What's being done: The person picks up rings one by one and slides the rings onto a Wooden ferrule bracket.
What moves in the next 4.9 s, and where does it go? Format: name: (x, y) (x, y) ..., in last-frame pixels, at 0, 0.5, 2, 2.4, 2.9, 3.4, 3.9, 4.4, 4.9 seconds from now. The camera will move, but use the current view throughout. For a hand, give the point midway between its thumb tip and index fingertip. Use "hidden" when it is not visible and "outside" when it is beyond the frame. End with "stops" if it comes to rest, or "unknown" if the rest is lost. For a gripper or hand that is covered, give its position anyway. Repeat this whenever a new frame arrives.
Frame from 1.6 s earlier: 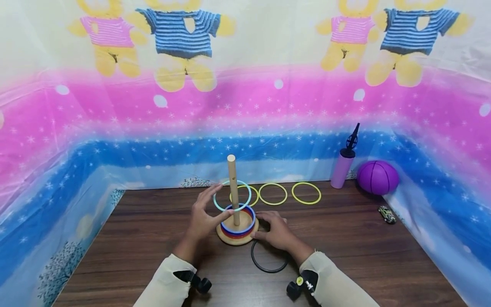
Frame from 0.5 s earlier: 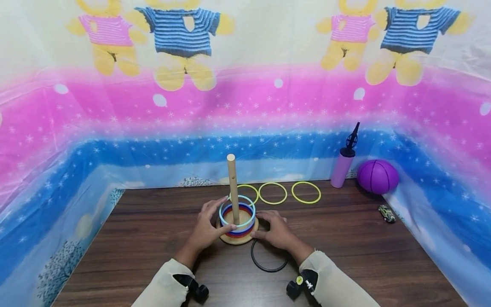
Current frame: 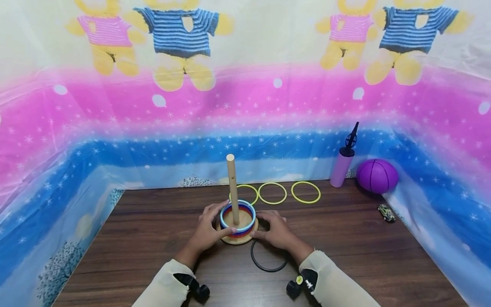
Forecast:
left hand: (229, 211) (230, 212) (222, 215) (222, 220) (222, 222) unknown
right hand: (247, 220) (247, 219) (247, 219) (248, 220) (253, 208) (258, 193) (259, 188) (248, 189) (245, 192)

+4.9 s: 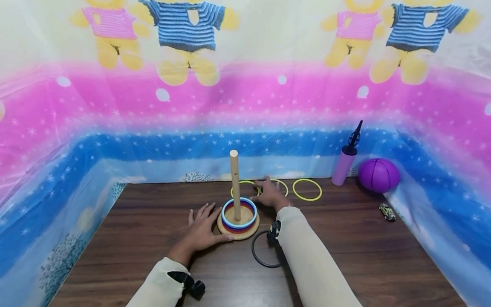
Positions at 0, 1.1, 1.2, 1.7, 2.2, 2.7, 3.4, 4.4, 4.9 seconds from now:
yellow ring: (245, 191) (247, 189) (247, 189) (248, 188) (253, 183) (258, 180) (260, 175) (262, 159) (259, 153)
right hand: (247, 189) (248, 189) (248, 189) (249, 187) (253, 183) (258, 181) (261, 175) (263, 162) (260, 158)

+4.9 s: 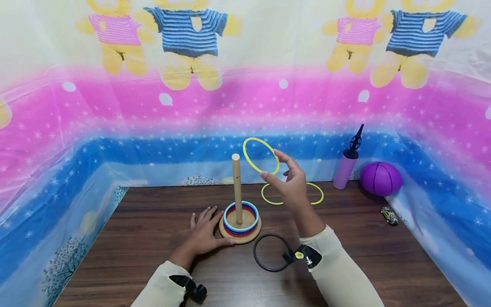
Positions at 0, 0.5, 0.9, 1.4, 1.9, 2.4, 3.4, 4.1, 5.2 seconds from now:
yellow ring: (261, 156) (246, 162) (239, 177) (237, 195) (239, 203) (243, 206) (241, 215) stops
right hand: (262, 161) (248, 166) (242, 178) (239, 194) (242, 202) (245, 204) (243, 212) stops

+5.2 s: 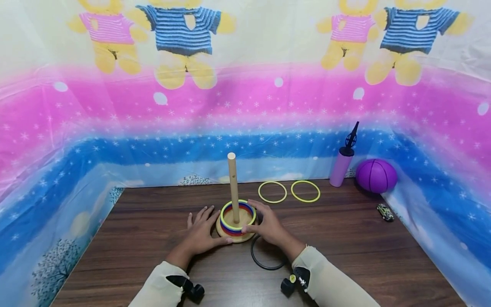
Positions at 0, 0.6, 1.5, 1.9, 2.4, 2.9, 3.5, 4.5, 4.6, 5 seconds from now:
right hand: (240, 212) (240, 212) (240, 211) (244, 208) (257, 196) (269, 188) (272, 188) (270, 187) stops

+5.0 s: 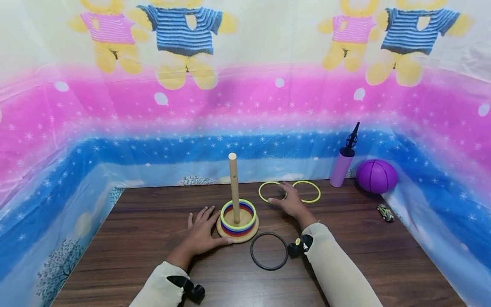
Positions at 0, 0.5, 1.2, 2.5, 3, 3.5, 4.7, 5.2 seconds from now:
yellow ring: (272, 193) (272, 192) (272, 192) (269, 193) (267, 188) (265, 178) (246, 158) (238, 176)
right hand: (268, 189) (268, 192) (268, 193) (269, 193) (267, 190) (265, 181) (249, 164) (242, 180)

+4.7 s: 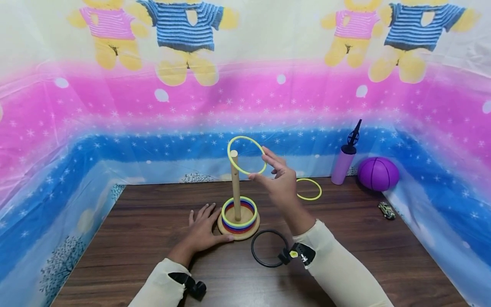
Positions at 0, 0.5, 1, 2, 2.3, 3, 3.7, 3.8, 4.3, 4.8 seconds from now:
yellow ring: (247, 155) (239, 174) (240, 186) (239, 203) (238, 205) (239, 209) stops
right hand: (250, 162) (243, 178) (243, 189) (242, 205) (242, 206) (241, 208) (241, 210) (241, 210) (244, 206) (257, 198)

